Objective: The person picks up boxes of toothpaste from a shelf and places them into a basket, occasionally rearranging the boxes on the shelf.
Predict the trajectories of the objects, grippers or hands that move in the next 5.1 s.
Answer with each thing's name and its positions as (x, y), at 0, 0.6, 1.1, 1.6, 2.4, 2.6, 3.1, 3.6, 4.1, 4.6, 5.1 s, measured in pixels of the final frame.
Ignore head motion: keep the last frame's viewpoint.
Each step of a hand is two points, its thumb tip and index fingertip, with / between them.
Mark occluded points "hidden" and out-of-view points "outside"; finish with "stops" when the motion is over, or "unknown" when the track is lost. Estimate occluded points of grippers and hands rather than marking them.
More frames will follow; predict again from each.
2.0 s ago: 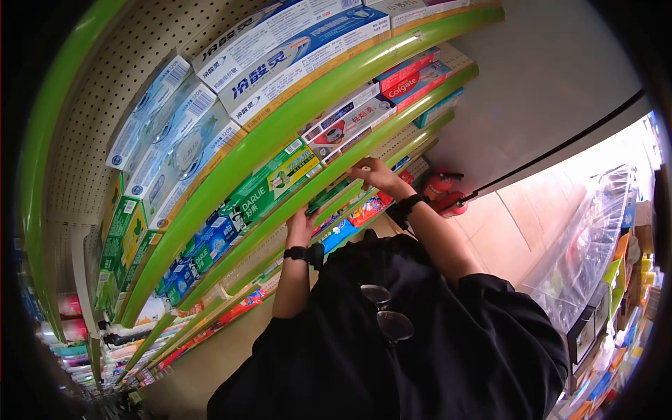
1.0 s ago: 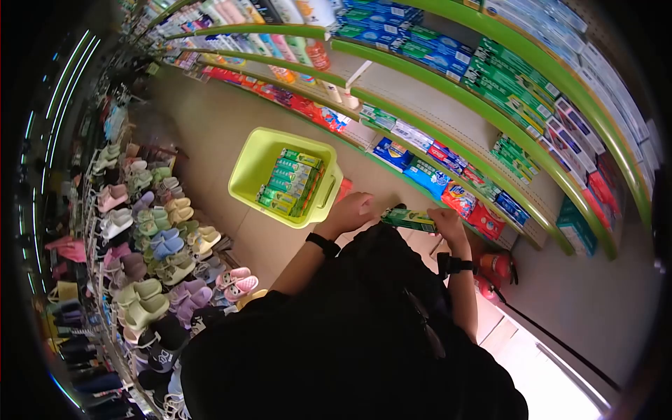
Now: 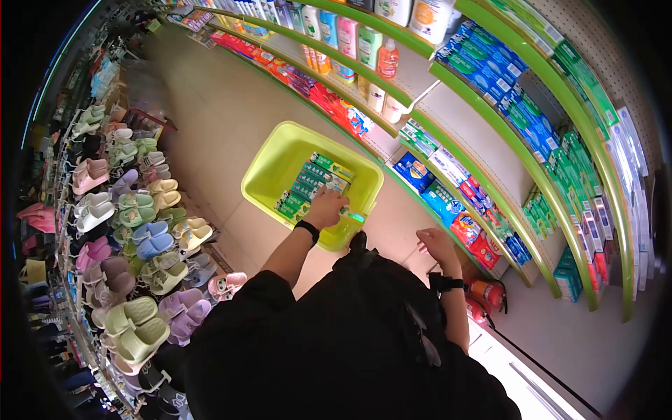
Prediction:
green Darlie toothpaste box: (340, 210) (312, 197) stops
green Darlie toothpaste box: (541, 211) (541, 211) (541, 211) (541, 211) (541, 211) (541, 211) (541, 211) (541, 211) (536, 228) (532, 232) (537, 233)
left hand: (338, 215)/(347, 205) (309, 198)/(317, 189) (315, 210)/(311, 189) (311, 187)/(300, 167) (377, 227)/(374, 222) (412, 230)/(408, 225) (468, 266)/(465, 263) (521, 261)/(525, 255) (535, 239)/(545, 225) (533, 233)/(541, 222) (534, 229)/(543, 219)
right hand: (418, 233)/(418, 237) (399, 243)/(400, 249) (388, 233)/(390, 238) (394, 237)/(395, 241) (442, 256)/(440, 259) (465, 265)/(466, 265) (497, 287)/(495, 288) (515, 304)/(511, 306) (542, 292)/(536, 294) (542, 281)/(536, 284) (542, 278)/(536, 282)

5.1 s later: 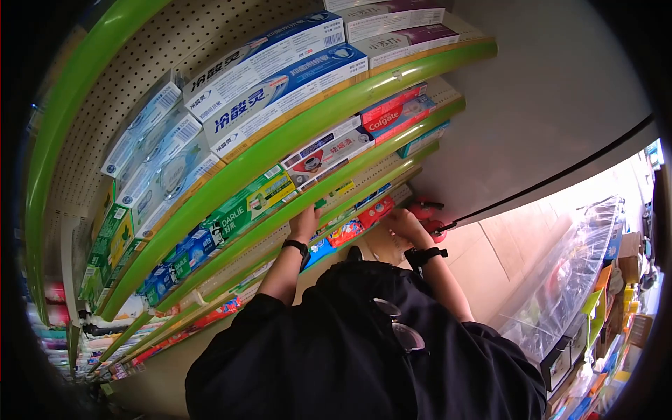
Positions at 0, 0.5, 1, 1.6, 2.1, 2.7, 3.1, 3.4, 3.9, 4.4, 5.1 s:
green Darlie toothpaste box: (335, 196) (358, 243) (347, 300) (331, 342) (296, 357) (260, 377) stops
left hand: (320, 215)/(312, 196) (350, 267)/(343, 247) (352, 323)/(335, 319) (335, 360)/(327, 354) (296, 380)/(288, 366) (254, 386)/(250, 379) (255, 387)/(251, 380) (255, 387)/(252, 382) (263, 388)/(249, 383) (277, 388)/(259, 391) (241, 395)/(226, 404)
right hand: (381, 218)/(387, 221) (370, 244)/(377, 228) (358, 309)/(354, 290) (334, 350)/(339, 336) (292, 373)/(294, 362) (286, 365)/(292, 357) (286, 367)/(294, 360) (287, 369)/(294, 361) (285, 370)/(292, 362) (276, 380)/(284, 369) (285, 366)/(295, 357)

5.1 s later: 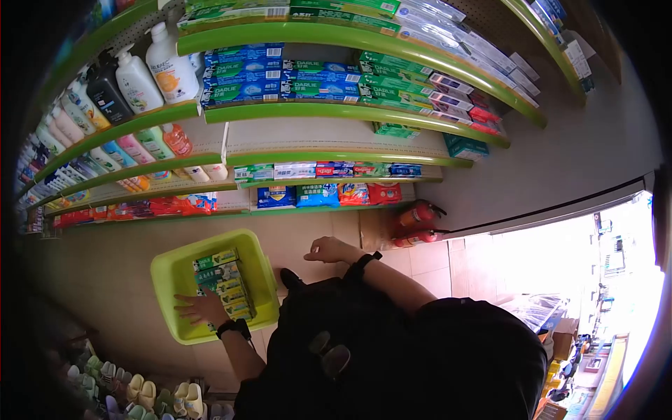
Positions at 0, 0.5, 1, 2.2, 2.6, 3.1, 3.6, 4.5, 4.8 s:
left hand: (203, 288)/(177, 292) (302, 270)/(295, 277) (363, 227)/(354, 231) (388, 78)/(379, 77) (390, 63)/(383, 61) (393, 60)/(386, 58) (381, 96)/(374, 94) (373, 138)/(372, 137) (374, 125)/(369, 129)
right hand: (305, 258)/(315, 255) (360, 238)/(363, 238) (417, 220)/(415, 221) (427, 139)/(423, 135) (421, 113)/(418, 110) (431, 90)/(429, 88) (427, 105)/(424, 106) (418, 130)/(415, 133) (432, 142)/(433, 144)

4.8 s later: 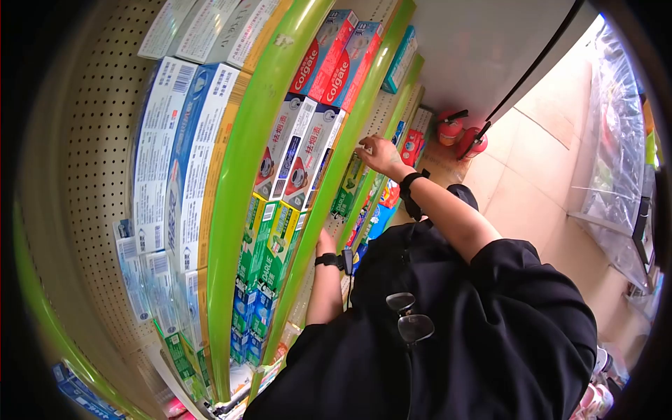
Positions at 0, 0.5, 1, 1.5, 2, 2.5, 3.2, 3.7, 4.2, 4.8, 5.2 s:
green Darlie toothpaste box: (348, 189) (351, 197) (404, 266) (428, 336) (415, 355) (411, 377) (372, 367) (377, 362) stops
left hand: (311, 215)/(316, 211) (337, 215)/(340, 220) (381, 280)/(387, 277) (413, 351)/(421, 344) (409, 369)/(418, 361) (413, 386)/(407, 377) (372, 376)/(366, 371) (383, 371)/(371, 371) (420, 360)/(422, 361) (418, 344)/(419, 347) (413, 298)/(411, 301)
right hand: (358, 152)/(363, 141) (363, 190)/(372, 178) (419, 252)/(412, 233) (436, 330)/(434, 314) (405, 362)/(412, 346) (403, 386)/(405, 378) (411, 355)/(416, 338) (412, 344)/(415, 327) (411, 340)/(409, 326) (406, 296)/(405, 279) (425, 243)/(429, 231)

